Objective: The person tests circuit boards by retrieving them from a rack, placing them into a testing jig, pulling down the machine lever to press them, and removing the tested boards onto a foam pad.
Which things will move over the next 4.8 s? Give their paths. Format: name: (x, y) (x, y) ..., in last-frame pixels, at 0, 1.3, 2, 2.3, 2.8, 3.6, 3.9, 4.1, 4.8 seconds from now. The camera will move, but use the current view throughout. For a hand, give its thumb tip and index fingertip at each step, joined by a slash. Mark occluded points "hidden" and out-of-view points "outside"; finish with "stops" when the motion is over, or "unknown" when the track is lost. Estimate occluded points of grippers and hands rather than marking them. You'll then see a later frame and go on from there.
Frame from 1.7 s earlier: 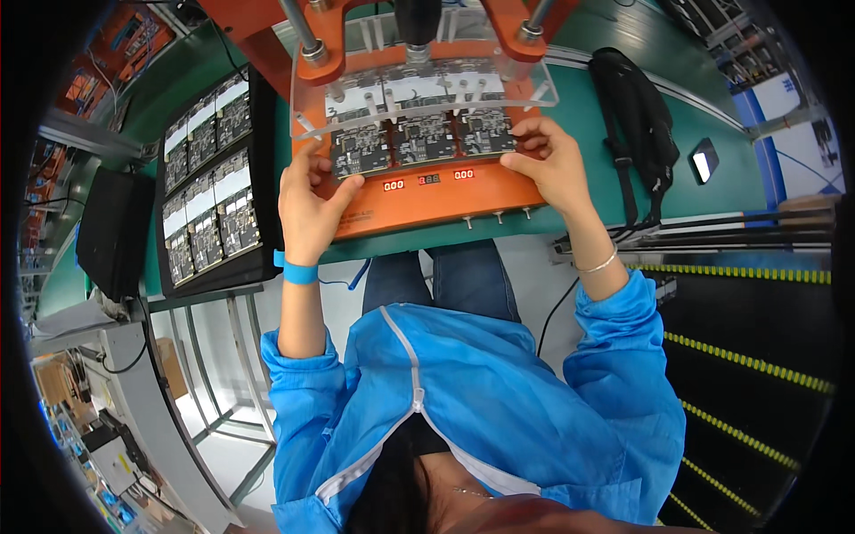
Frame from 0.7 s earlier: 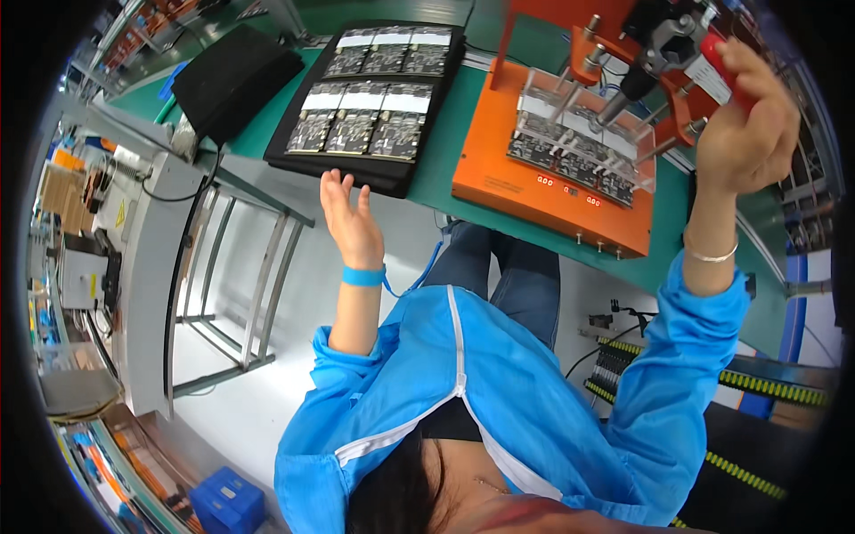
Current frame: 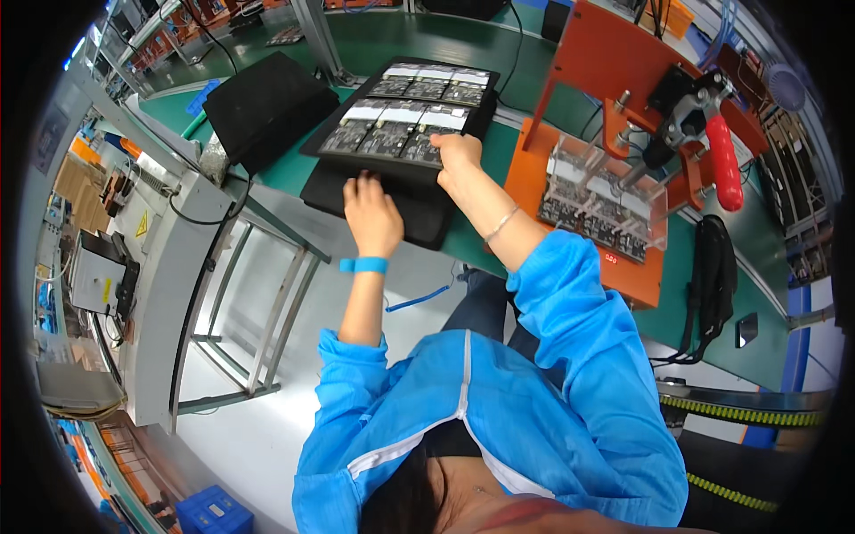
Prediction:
three-board circuit panel: hidden hidden (646, 419) (626, 426) (598, 368) (525, 281) (519, 283) stops
black foam pad with circuit panels: (407, 115) hidden hidden hidden (448, 15) stops
left hand: (379, 195)/(374, 179) (363, 185)/(352, 167) (449, 238)/(427, 209) (551, 323)/(565, 297) (506, 299)/(543, 310) (436, 286)/(450, 256) (433, 289)/(446, 257) stops
right hand: (433, 138)/(438, 135) (645, 379)/(661, 374) (616, 418)/(633, 418) (611, 447)/(617, 440) (637, 413)/(619, 399) (668, 185)/(700, 168) stops

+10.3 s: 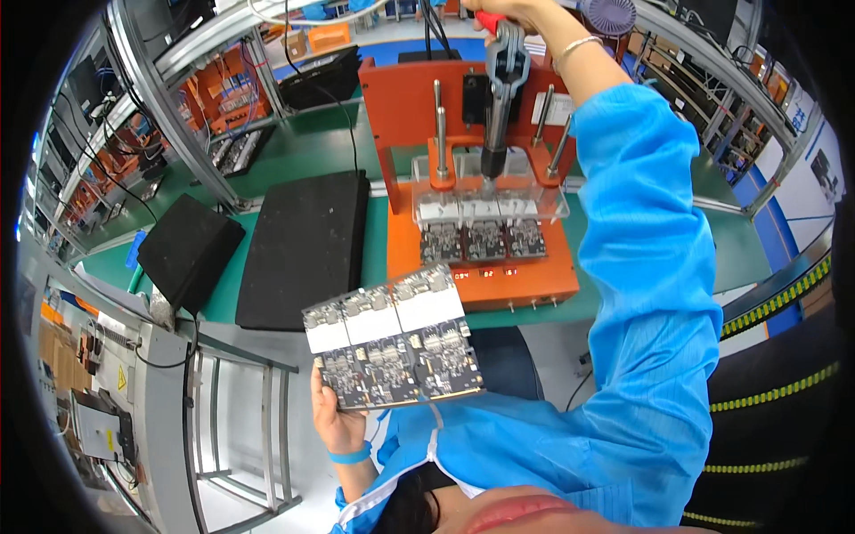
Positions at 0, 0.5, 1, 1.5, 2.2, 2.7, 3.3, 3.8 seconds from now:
three-board circuit panel: (481, 227) (474, 224) (341, 280) (299, 215) stops
three-board circuit panel: (393, 340) (304, 335) (225, 374) (266, 351) (468, 237) stops
left hand: (320, 383)/(321, 354) (257, 404)/(251, 378) (223, 449)/(210, 427) (238, 426)/(231, 402) (420, 285)/(400, 245) (426, 272)/(406, 240) (423, 276)/(406, 243) (406, 269)/(388, 236)
right hand: outside (485, 250)/(472, 221) (340, 309)/(324, 283) (276, 253)/(281, 239) (522, 266)/(539, 225) (517, 261)/(532, 236) (517, 265)/(531, 239) (628, 144)/(630, 123)

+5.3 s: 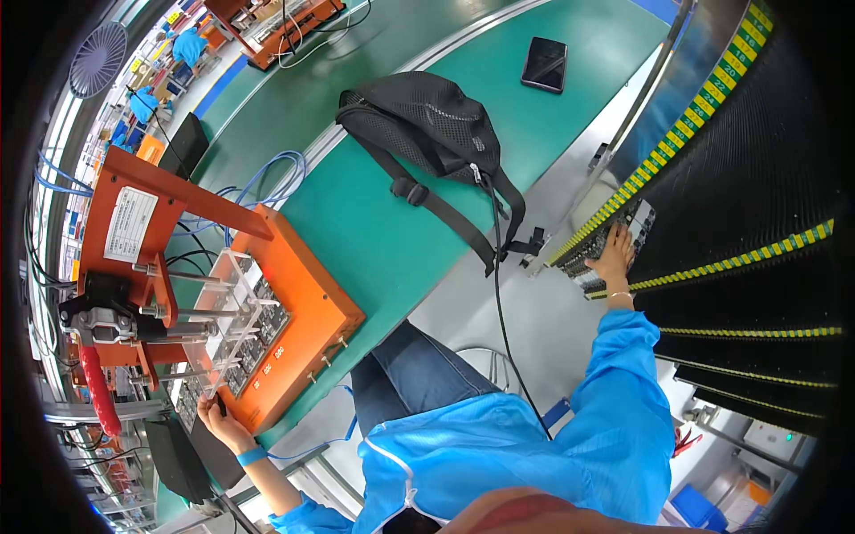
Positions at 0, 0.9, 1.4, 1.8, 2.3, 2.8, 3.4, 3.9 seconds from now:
red-handled press lever: (98, 387) (98, 387) (98, 387) (97, 364) stops
three-board circuit panel: (608, 244) (382, 474) (287, 493) (257, 451) (260, 445) stops
left hand: (212, 407)/(203, 392) (277, 451)/(311, 420) (285, 509)/(288, 478) (265, 507)/(257, 483) (261, 499)/(256, 472) stops
right hand: (591, 263)/(615, 225) (490, 522)/(419, 505) (304, 506)/(279, 532) (149, 406)/(113, 381) (136, 384)/(117, 385) stops

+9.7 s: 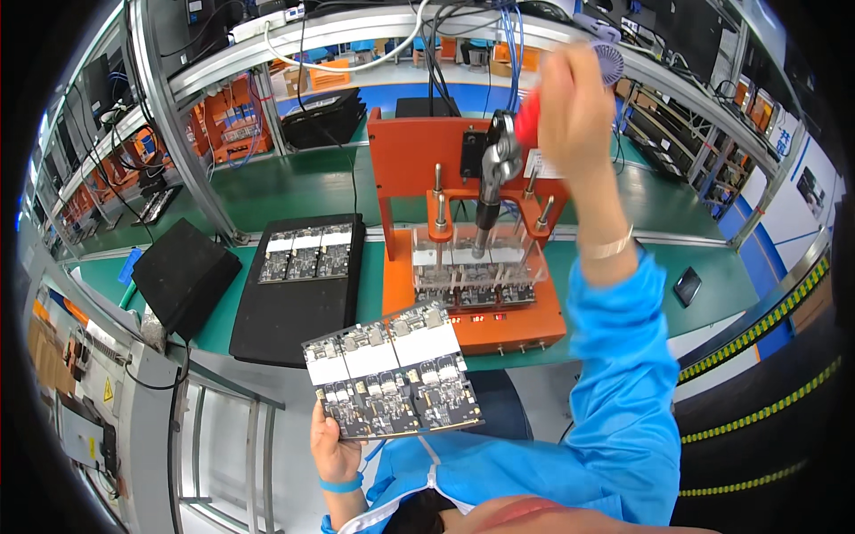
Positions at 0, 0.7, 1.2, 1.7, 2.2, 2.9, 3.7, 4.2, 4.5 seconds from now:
red-handled press lever: (532, 117) hidden hidden hidden hidden hidden hidden (534, 191) (534, 191)
three-board circuit panel: (474, 275) (474, 273) (360, 338) (299, 313) (299, 313) (299, 313) (299, 313) (299, 313) (291, 297)
three-board circuit panel: (391, 372) (308, 368) (221, 405) (285, 387) (463, 306) (472, 284) (480, 274) stops
left hand: (328, 417)/(330, 388) (265, 436)/(258, 406) (218, 477)/(208, 453) (245, 451)/(235, 426) (416, 347)/(396, 306) (432, 320)/(411, 287) (292, 367)/(279, 360) (250, 356)/(263, 348) (281, 339)/(281, 326)
right hand: (538, 65)/(538, 71) (486, 309)/(477, 283) (366, 368)/(349, 340) (349, 369)/(342, 335) (524, 336)/(530, 298) (531, 311)/(535, 282) unknown

